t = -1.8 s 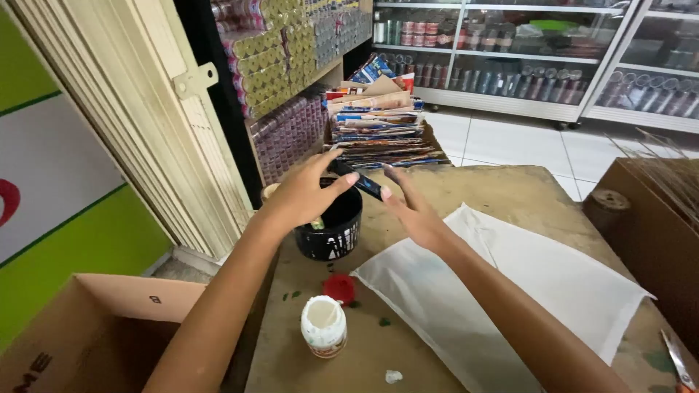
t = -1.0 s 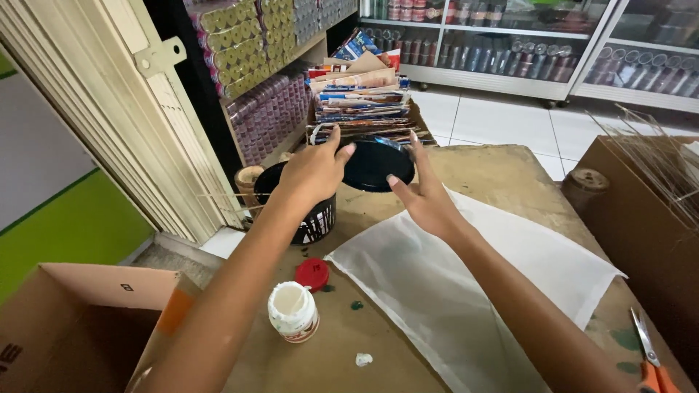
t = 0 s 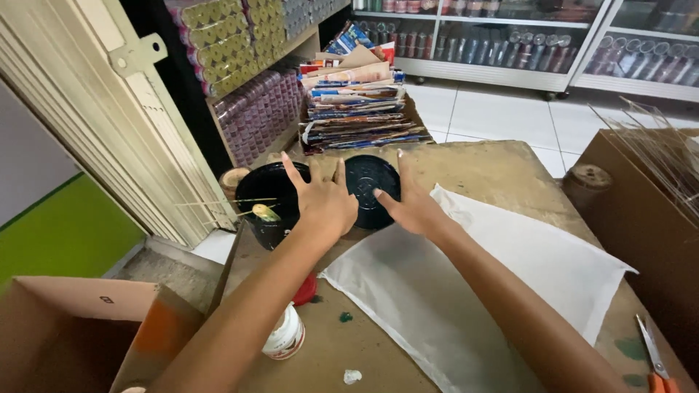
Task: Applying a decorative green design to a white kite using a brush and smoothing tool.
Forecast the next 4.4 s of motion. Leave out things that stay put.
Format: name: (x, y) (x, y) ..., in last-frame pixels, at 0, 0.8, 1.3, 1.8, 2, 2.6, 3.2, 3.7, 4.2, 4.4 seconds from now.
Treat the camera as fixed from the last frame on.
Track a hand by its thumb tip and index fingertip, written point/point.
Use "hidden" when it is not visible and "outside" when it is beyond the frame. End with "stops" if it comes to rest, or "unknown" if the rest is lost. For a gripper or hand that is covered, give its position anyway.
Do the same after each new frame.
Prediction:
round black plastic lid: (367, 191) (359, 209) stops
yellow-handled foam brush: (266, 214) (266, 214) (266, 214) (273, 190) (288, 193) (297, 208) (299, 199) (294, 181) (302, 165) (304, 176)
left hand: (349, 195)/(337, 161) (314, 158)/(307, 130) (246, 178)/(237, 151) (230, 193)/(227, 166) (258, 213)/(258, 205) (255, 234)/(261, 225) (257, 208)/(257, 193) (241, 204)/(249, 198) (229, 213)/(237, 220) (228, 209)/(237, 217)
right hand: (372, 190)/(399, 153) (369, 168)/(396, 115) (270, 237)/(276, 156) (261, 183)/(267, 123) (279, 182)/(285, 128) (292, 202)/(298, 147) (298, 185)/(304, 129) (293, 163)/(301, 107) (305, 140)/(334, 79) (301, 155)/(331, 92)

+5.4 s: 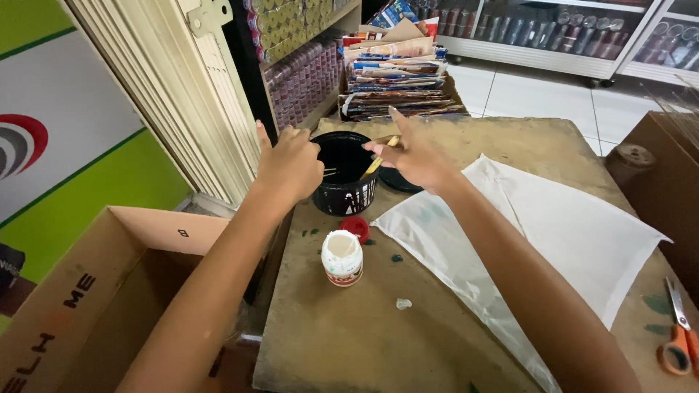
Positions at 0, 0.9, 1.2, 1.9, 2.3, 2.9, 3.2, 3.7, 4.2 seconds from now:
yellow-handled foam brush: (376, 164) (391, 143) (425, 120) (453, 140) (434, 146) (441, 140) (443, 142) stops
left hand: (315, 161)/(315, 159) (334, 151)/(337, 146) (352, 139)/(353, 136) (400, 137)/(395, 143) (394, 142)/(386, 142) (407, 139)/(396, 134) (398, 135)/(400, 132) (418, 143)/(415, 135) (408, 155)/(410, 141)
right hand: (376, 148)/(392, 113) (412, 123)/(433, 92) (463, 101)/(483, 90) (453, 120)/(484, 81) (432, 129)/(452, 89) (441, 120)/(461, 77) (444, 121)/(456, 78) (437, 125)/(456, 78) (437, 132)/(452, 89)

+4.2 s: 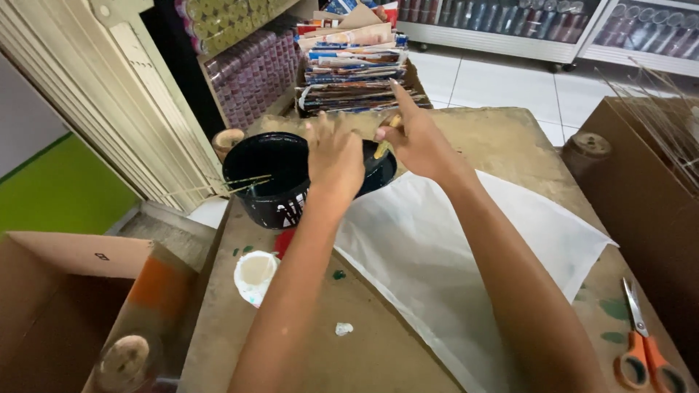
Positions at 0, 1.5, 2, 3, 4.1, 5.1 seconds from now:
yellow-handled foam brush: (382, 148) (375, 151) (376, 150) (382, 140) (380, 132) (372, 149)
left hand: (354, 156)/(356, 140) (333, 148)/(332, 150) (333, 149)/(330, 148) (336, 148)/(333, 153) (334, 148)/(333, 149) (331, 150)/(333, 156)
right hand: (376, 132)/(391, 81) (372, 134)/(377, 88) (370, 133)/(378, 82) (383, 118)/(397, 65) (383, 117)/(387, 55) (373, 142)/(365, 86)

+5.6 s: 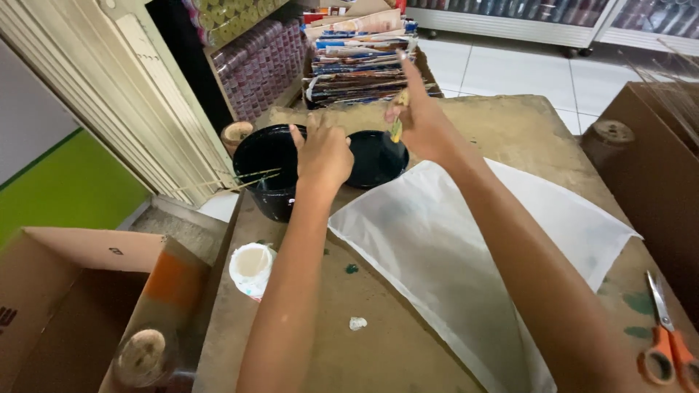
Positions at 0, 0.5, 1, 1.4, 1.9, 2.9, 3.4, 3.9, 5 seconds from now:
yellow-handled foam brush: (396, 129) (402, 124) (387, 137) (397, 111) (375, 108) (376, 121) (378, 120) (430, 113) (588, 231)
left hand: (344, 143)/(343, 146) (340, 141)/(344, 147) (336, 151)/(346, 160) (342, 144)/(344, 149) (332, 151)/(342, 154) (320, 152)/(335, 158) (334, 134)/(329, 139) (342, 125)/(349, 112) (464, 270)/(441, 222)
right hand: (399, 123)/(399, 52) (409, 110)/(408, 50) (391, 131)/(377, 70) (407, 84)/(420, 32) (371, 80)/(391, 36) (369, 98)/(377, 61) (365, 115)/(377, 75) (437, 98)/(467, 49) (606, 235)/(677, 187)

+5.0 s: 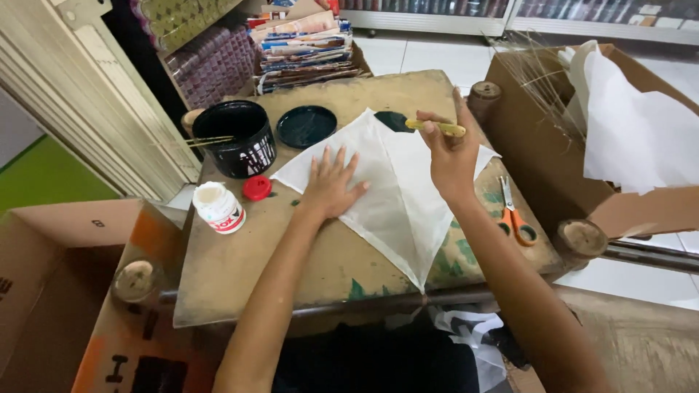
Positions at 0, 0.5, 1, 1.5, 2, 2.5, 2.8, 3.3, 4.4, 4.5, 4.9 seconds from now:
yellow-handled foam brush: (418, 124) (420, 132) (420, 134) (405, 143) (408, 153) (394, 114) (382, 99) (373, 104) (367, 114) stops
left hand: (371, 182)/(357, 156) (377, 206)/(364, 177) (352, 164)/(339, 143) (333, 161)/(325, 142) (330, 169)/(322, 150) (356, 152)/(350, 130) (375, 155)/(367, 132) (366, 157)/(360, 135) (349, 149)/(348, 138) stops
right hand: (426, 124)/(454, 89) (424, 133)/(458, 105) (423, 139)/(452, 107) (407, 149)/(428, 117) (406, 161)/(423, 130) (393, 122)/(408, 83) (380, 104)/(389, 66) (372, 110)/(373, 78) (364, 119)/(361, 91) stops

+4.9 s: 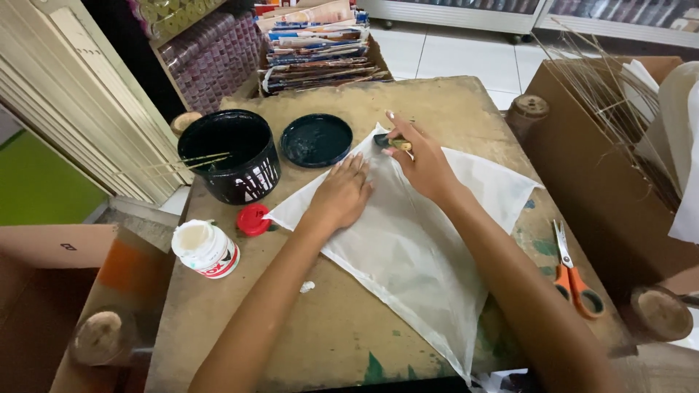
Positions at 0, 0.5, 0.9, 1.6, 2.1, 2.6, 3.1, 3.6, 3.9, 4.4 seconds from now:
yellow-handled foam brush: (393, 143) (392, 143) (386, 137) (381, 139) (386, 149) (395, 162) (410, 189) (411, 211) (417, 229) (426, 267)
right hand: (390, 149)/(388, 112) (389, 152)/(384, 119) (382, 150)/(376, 120) (376, 155)/(369, 128) (382, 163)/(372, 135) (391, 180)/(385, 151) (406, 203)/(400, 167) (405, 227)/(399, 192) (413, 245)/(407, 210) (417, 294)/(395, 259)

